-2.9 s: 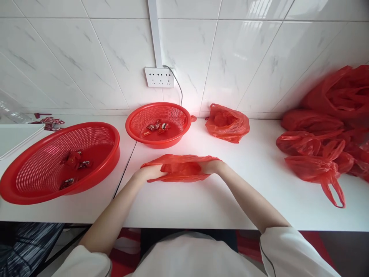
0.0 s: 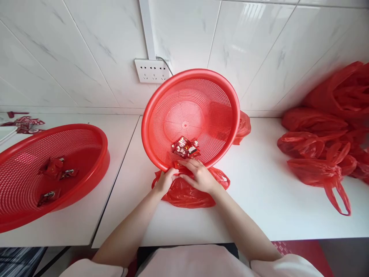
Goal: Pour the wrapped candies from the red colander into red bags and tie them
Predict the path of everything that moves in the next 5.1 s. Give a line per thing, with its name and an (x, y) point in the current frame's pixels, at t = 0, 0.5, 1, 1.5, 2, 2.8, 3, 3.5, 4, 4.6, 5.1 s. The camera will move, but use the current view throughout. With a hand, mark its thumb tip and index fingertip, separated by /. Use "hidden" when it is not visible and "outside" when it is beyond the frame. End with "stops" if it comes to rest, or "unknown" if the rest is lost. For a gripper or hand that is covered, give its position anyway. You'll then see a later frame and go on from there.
red plastic colander: (190, 122) (170, 118) (168, 116) (165, 114) (197, 124) (174, 117) (176, 116) (185, 121) (195, 126) (172, 121) (189, 124)
orange wrapped candy: (177, 165) (189, 162) (190, 160) (184, 173) hidden hidden hidden hidden hidden hidden hidden
red and white wrapped candy: hidden hidden hidden hidden (195, 149) (190, 167) hidden hidden hidden hidden hidden
red and white wrapped candy: hidden hidden hidden hidden hidden hidden hidden hidden (193, 152) (188, 164) hidden
left hand: (176, 168)/(180, 168) (169, 162)/(175, 158) (168, 161)/(173, 157) (166, 161)/(170, 156) (176, 172)/(173, 173) (167, 162)/(170, 159) (168, 162)/(170, 159) unknown
right hand: (182, 174)/(178, 163) (195, 160)/(195, 161) (193, 163)/(191, 161) (190, 167)/(187, 164) (189, 166)/(194, 153) (194, 166)/(190, 160) (197, 161)/(191, 164) (186, 172)/(187, 154) (190, 166)/(196, 148) (193, 164)/(187, 159) (192, 165)/(190, 156)

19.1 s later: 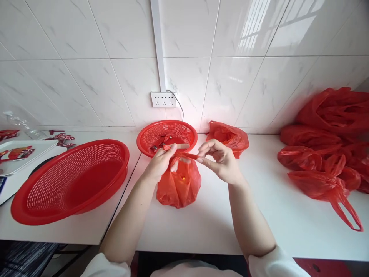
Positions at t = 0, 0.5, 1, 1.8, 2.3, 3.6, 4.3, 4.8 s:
red plastic bag: (179, 183) (182, 168) (187, 183) (186, 172) (193, 179) (190, 181) (188, 179) (196, 182)
left hand: (179, 144)/(188, 151) (175, 155)/(184, 152) (179, 160)/(181, 162) (168, 158)/(161, 165) (160, 173)/(152, 179) (187, 186)/(183, 181) (186, 180)/(183, 179) (186, 189)/(186, 175)
right hand: (197, 161)/(197, 156) (199, 148)/(194, 146) (192, 155)/(189, 151) (221, 132)/(213, 138) (226, 136)/(222, 142) (195, 184)/(194, 178) (194, 182)/(195, 170) (207, 180)/(196, 172)

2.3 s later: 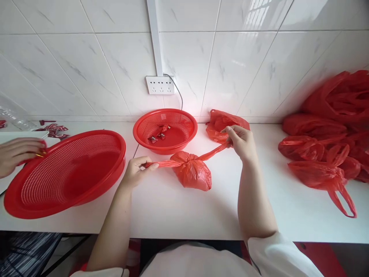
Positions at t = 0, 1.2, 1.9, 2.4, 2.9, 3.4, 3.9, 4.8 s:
red plastic bag: (193, 172) (188, 173) (186, 170) (194, 174) (286, 161) stops
left hand: (157, 166)/(149, 172) (186, 178)/(182, 173) (185, 172)/(182, 171) (185, 180)/(185, 167) (178, 171)/(181, 166) stops
right hand: (228, 127)/(223, 133) (194, 176)/(193, 170) (193, 174)/(194, 162) (206, 172)/(195, 164) (240, 121)/(232, 121) (226, 127)/(229, 126) (237, 130)/(241, 132) (266, 115)/(259, 120)

